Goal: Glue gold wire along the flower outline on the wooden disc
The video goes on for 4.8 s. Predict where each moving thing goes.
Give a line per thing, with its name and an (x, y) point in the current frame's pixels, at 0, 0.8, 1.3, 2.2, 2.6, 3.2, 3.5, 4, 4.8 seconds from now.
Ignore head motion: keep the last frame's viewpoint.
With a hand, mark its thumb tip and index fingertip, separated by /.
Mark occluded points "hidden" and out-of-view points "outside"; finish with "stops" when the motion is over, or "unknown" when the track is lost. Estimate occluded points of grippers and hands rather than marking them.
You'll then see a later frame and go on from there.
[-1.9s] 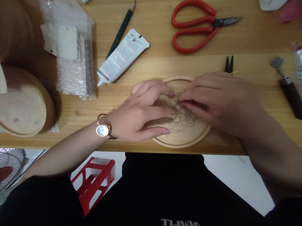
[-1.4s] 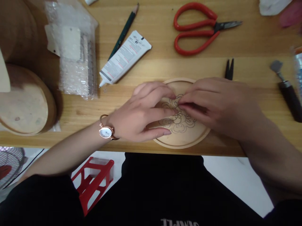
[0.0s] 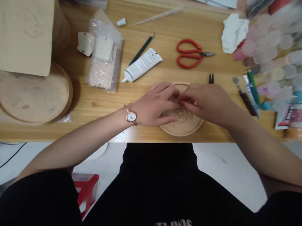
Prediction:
thin gold wire: hidden (185, 102) (184, 102) (181, 102) (181, 100) (180, 98) (180, 96) (211, 93) (217, 92)
left hand: (179, 122)/(180, 109) (178, 122)/(182, 107) (179, 122)/(179, 109) (179, 122)/(181, 108) (178, 121)/(179, 109) (177, 121)/(178, 110) (176, 121)/(178, 110) (176, 124)/(178, 110) (176, 128)/(177, 114)
right hand: (184, 102)/(182, 104) (189, 103)/(185, 102) (182, 102)/(182, 105) (186, 102)/(183, 104) (184, 103)/(183, 105) (186, 104)/(185, 106) (186, 102)/(185, 105) (193, 107)/(188, 103) (194, 111)/(189, 104)

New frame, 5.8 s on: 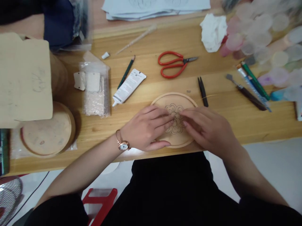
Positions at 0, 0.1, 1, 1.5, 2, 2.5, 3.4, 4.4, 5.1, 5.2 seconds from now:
black tweezers: (203, 92) (203, 92) (227, 61) (219, 98) (195, 107) (192, 107) (193, 107) (195, 108) stops
right hand: (185, 122)/(178, 117) (189, 116)/(184, 113) (238, 48)/(233, 37) (192, 102)/(182, 97) (179, 112)/(175, 112) (178, 113)/(173, 112) (177, 114)/(175, 113) (180, 114)/(176, 113) stops

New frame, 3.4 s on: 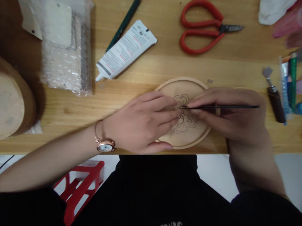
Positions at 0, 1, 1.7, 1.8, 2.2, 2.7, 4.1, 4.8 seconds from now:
black tweezers: (220, 107) (224, 110) (225, 108) (224, 108) (223, 108) (224, 108) (224, 109) (225, 110)
left hand: (174, 147)/(179, 123) (173, 146)/(180, 122) (175, 150)/(180, 123) (174, 149)/(180, 123) (174, 148)/(180, 123) (174, 148)/(180, 123) (175, 149)/(173, 122) (176, 148)/(178, 112)

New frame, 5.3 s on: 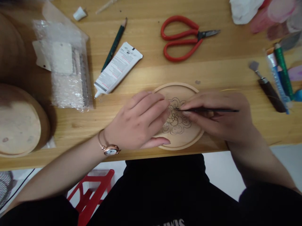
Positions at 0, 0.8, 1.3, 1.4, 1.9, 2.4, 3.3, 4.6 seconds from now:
black tweezers: (208, 110) (208, 110) (208, 108) (208, 108) (208, 107) (205, 111) (203, 122) (208, 117)
left hand: (171, 147)/(170, 113) (172, 146)/(171, 114) (171, 145)/(171, 114) (172, 145)/(171, 113) (171, 144)/(171, 114) (171, 144)/(172, 116) (171, 144)/(170, 117) (169, 142)/(168, 119)
right hand: (186, 112)/(181, 114) (186, 113)/(183, 114) (185, 111)/(181, 112) (185, 110)/(181, 111) (184, 110)/(182, 108) (185, 111)/(183, 109) (185, 117)/(179, 115) (186, 114)/(183, 113)

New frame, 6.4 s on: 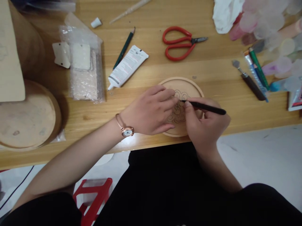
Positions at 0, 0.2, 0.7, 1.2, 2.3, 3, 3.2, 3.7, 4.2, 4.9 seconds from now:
black tweezers: (203, 107) (204, 109) (204, 109) (201, 110) (219, 100) (205, 97) stops
left hand: (176, 127)/(170, 110) (176, 128)/(170, 110) (176, 127)/(172, 110) (176, 128)/(173, 111) (176, 127)/(178, 104) (178, 125)/(175, 103) (179, 124)/(175, 103) (179, 124)/(175, 104) (179, 124)/(171, 108) (180, 124)/(172, 108)
right hand: (189, 104)/(186, 102) (188, 104)/(187, 102) (188, 105)/(187, 103) (188, 105)/(184, 103) (197, 101)/(194, 97) (186, 100)/(183, 99) (186, 100)/(184, 98) (186, 100)/(184, 97) (185, 99)/(184, 97) (188, 99)/(185, 96)

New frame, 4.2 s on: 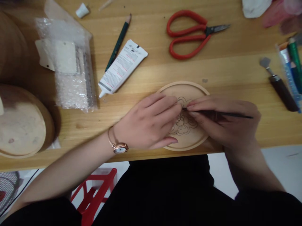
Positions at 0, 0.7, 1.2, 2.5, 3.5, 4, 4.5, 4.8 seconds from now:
black tweezers: (217, 113) (220, 113) (221, 114) (219, 116) (219, 116) (217, 117) (215, 121) (215, 121)

